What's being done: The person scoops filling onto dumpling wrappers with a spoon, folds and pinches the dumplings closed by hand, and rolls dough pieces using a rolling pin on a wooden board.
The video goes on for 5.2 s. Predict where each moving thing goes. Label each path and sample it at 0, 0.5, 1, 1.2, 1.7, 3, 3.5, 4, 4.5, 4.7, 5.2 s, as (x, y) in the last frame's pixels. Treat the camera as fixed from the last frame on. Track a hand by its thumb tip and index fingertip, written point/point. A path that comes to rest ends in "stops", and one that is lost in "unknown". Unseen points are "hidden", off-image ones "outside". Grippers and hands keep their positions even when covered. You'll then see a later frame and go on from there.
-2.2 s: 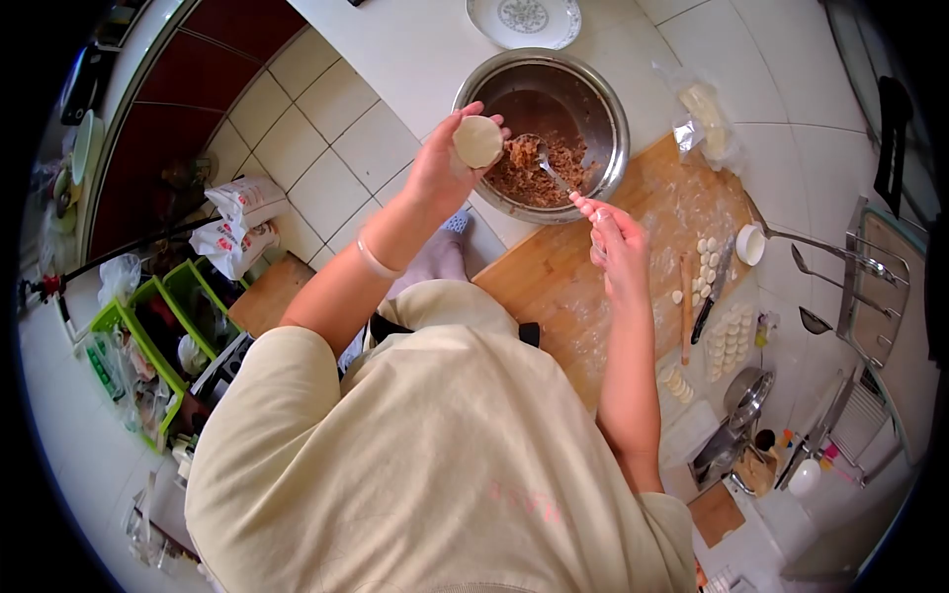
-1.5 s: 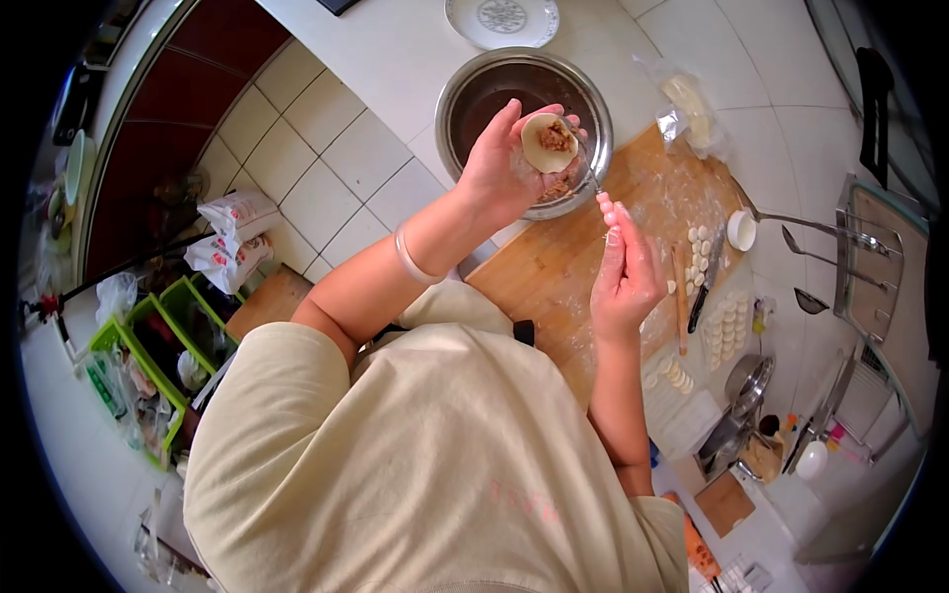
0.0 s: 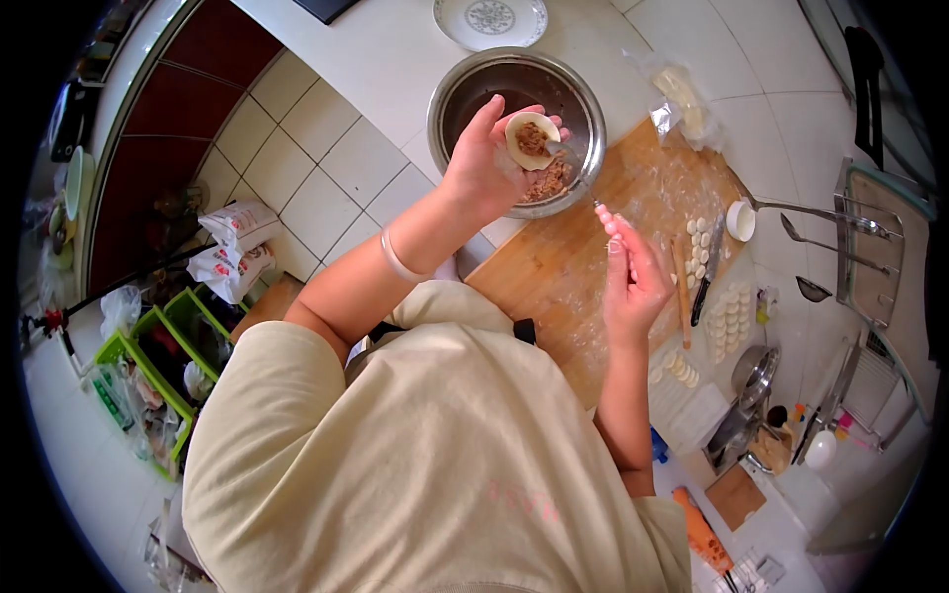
metal spoon with pink handle: (587, 190) (572, 196) (556, 208) stops
dumpling wrapper with filling: (532, 139) (503, 141) (528, 155) (546, 163) (555, 192) (560, 215) (561, 216) (577, 207) (570, 202) (569, 201) (576, 197)
left hand: (497, 98)/(543, 107) (475, 103)/(513, 110) (495, 109)/(541, 125) (517, 126)/(560, 143) (570, 200)/(581, 168) (561, 232)/(582, 159) (562, 231)/(580, 151) (570, 225)/(578, 141) (579, 217)/(581, 142) (579, 228)/(587, 169) (570, 207)/(584, 177)
right hand: (620, 239)/(622, 216) (590, 233)/(589, 210) (549, 195)/(558, 180) (557, 195)/(567, 185) (572, 190)/(576, 188) (572, 217)/(580, 206) (568, 208)/(575, 204) (560, 204)/(573, 183) (585, 202)/(596, 188) (580, 201)/(590, 191) (596, 207)/(616, 194)

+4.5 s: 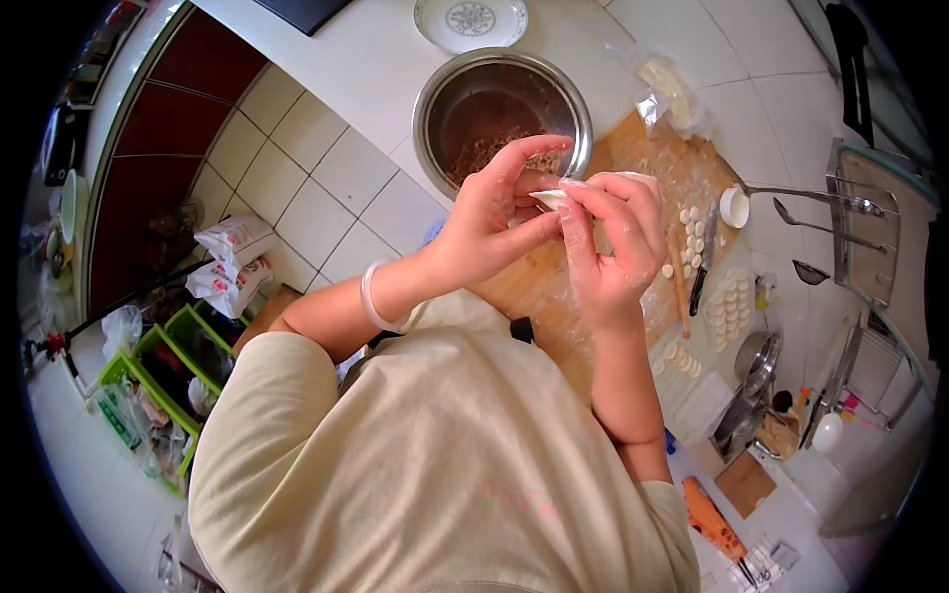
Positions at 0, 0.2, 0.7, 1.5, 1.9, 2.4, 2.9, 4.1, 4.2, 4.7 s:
dumpling wrapper with filling: (553, 199) (552, 198) (559, 193) (564, 204) (566, 203) (572, 215) (570, 218) (602, 213) (592, 211) (580, 228)
left hand: (563, 213)/(561, 138) (564, 224)/(570, 164) (553, 203)/(566, 172) (554, 210)/(567, 183) (550, 211)/(569, 182) (571, 226)/(581, 163) (571, 235)/(570, 131) (546, 182)/(551, 151) (555, 179)/(569, 148) (581, 196)/(618, 207)
right hand: (568, 197)/(577, 183) (563, 197)/(572, 186) (579, 202)/(598, 188) (591, 214)/(605, 211) (596, 219)/(614, 211) (590, 220)/(603, 210) (581, 218)/(593, 205) (641, 191)/(583, 197) (627, 188)/(573, 197) (604, 202)/(569, 178)

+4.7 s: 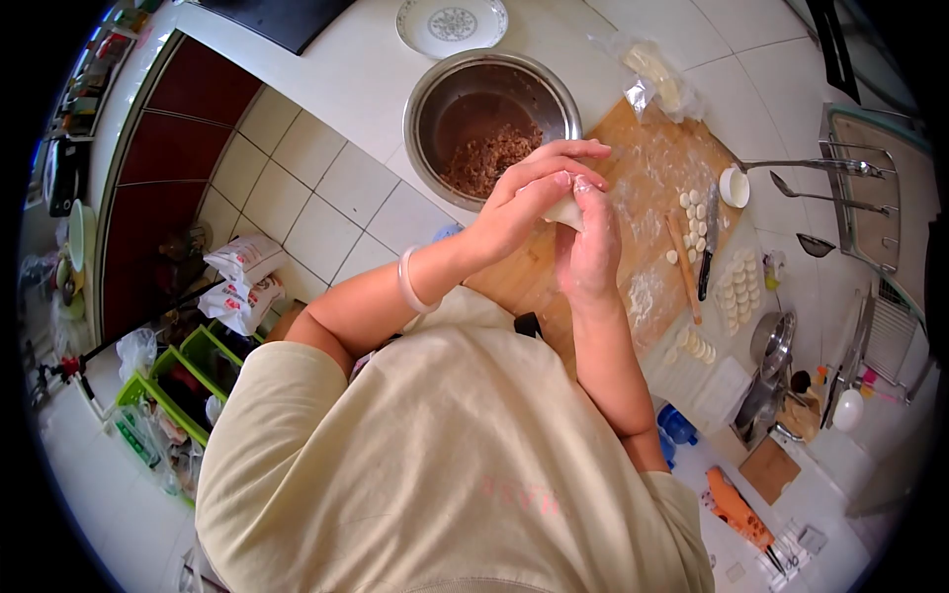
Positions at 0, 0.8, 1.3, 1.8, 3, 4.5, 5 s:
dumpling wrapper with filling: (565, 212) (573, 237) (620, 227) (690, 309) (672, 370) (693, 368) (691, 369)
left hand: (561, 180)/(601, 188) (580, 205)/(614, 211) (617, 192)/(644, 195) (658, 284)/(663, 270) (648, 358)/(652, 346) (613, 333)/(613, 326) (620, 385)/(646, 370)
right hand: (586, 184)/(550, 165) (596, 198)/(554, 201) (652, 202)/(597, 198) (652, 308)/(700, 221) (668, 370)/(681, 358) (687, 360)/(692, 358) (687, 293)/(704, 281)

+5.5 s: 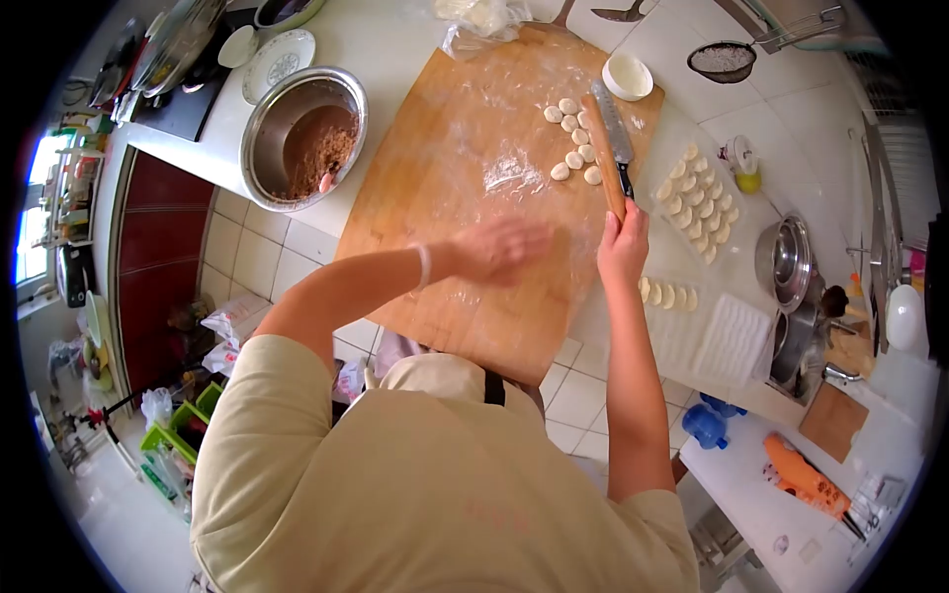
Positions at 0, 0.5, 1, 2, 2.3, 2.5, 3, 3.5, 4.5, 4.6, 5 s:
wooden rolling pin: (607, 160) (538, 283) (523, 317) (533, 285) (544, 263) (529, 279) (524, 273) (525, 256) (504, 283) (503, 260) (490, 266)
round white dough piece: (553, 114) (552, 111) (518, 176) (523, 228) (520, 236) (503, 236) (500, 240) (494, 241) (479, 239) (484, 223) (476, 233)
left hand: (515, 273)/(545, 229) (559, 129)/(564, 119) (533, 206)/(535, 200) (552, 217)/(561, 204) (518, 233)/(518, 226) (504, 226)/(502, 220) (495, 235)/(491, 231) (494, 228)/(488, 225) (462, 231)/(462, 226) (468, 222)/(471, 215) (459, 229)/(464, 223)
right hand: (609, 214)/(619, 204) (544, 323)/(558, 311) (528, 337)/(537, 317) (533, 301)/(540, 282) (528, 240)/(549, 215) (516, 264)/(540, 239) (506, 270)/(529, 246) (512, 225)/(540, 199) (486, 281)/(511, 253) (492, 238)/(521, 209) (481, 252)/(509, 221)

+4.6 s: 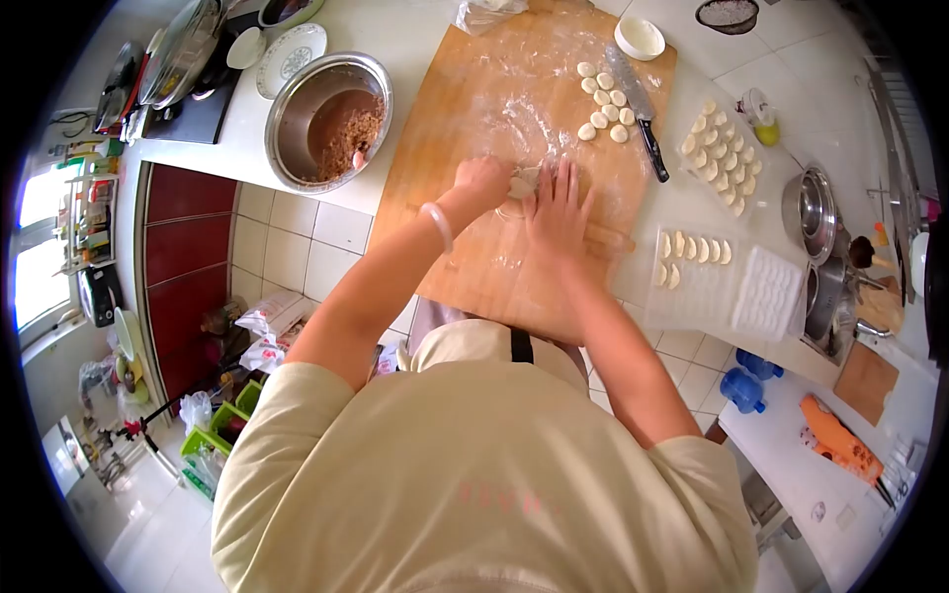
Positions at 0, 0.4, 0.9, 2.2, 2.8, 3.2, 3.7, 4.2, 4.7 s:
wooden rolling pin: (541, 219) (529, 226) (529, 219) (554, 251) (559, 248) (552, 244) (541, 243) (543, 222) (541, 218)
round white dough piece: (517, 187) (511, 197) (507, 203) (456, 142) stops
round white dough piece: (586, 132) (586, 132) (586, 132) (537, 193) (521, 204) (519, 203) (517, 205) (516, 201) (514, 192)
left hand: (502, 187)/(504, 180) (494, 194)/(498, 188) (498, 191)/(494, 187) (576, 170)/(576, 142) (518, 191)/(512, 186) (514, 195)/(511, 190) (509, 201)/(507, 198) (510, 189)/(512, 183) (499, 188)/(501, 180)
right hand: (528, 199)/(553, 168) (518, 213)/(544, 181) (518, 194)/(546, 164) (533, 256)/(537, 231) (535, 240)/(556, 212) (529, 239)/(547, 211) (517, 230)/(541, 201) (524, 189)/(547, 160) (520, 195)/(548, 165)

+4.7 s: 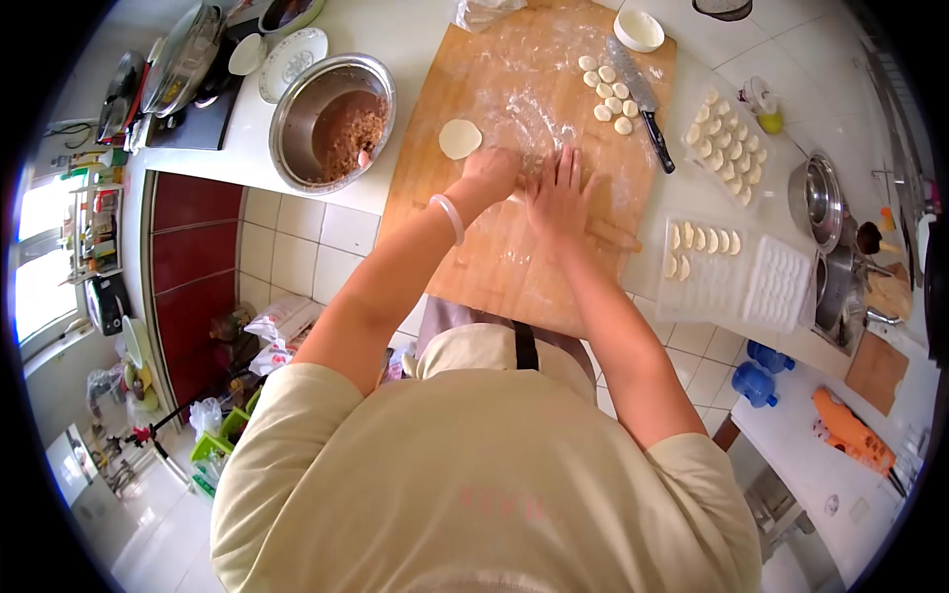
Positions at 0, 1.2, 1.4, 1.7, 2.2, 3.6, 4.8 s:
wooden rolling pin: (549, 212) (534, 205) (521, 241) (524, 241) (556, 238) (561, 230) (544, 223)
round white dough piece: (520, 187) (503, 191) (497, 196) (481, 189) (458, 171) stops
round white dough piece: (587, 62) (587, 62) (587, 62) (587, 62) (590, 63) (528, 203) (530, 191)
left hand: (505, 183)/(508, 176) (494, 176)/(492, 168) (484, 184)/(483, 179) (468, 180)/(466, 176) (591, 86)/(601, 66) (522, 187)/(518, 185) (518, 186)/(515, 181)
right hand: (527, 189)/(554, 159) (520, 187)/(544, 158) (505, 236)/(525, 204) (506, 249)/(522, 213) (535, 243)/(547, 212) (537, 226)/(553, 198) (529, 211)/(552, 178)

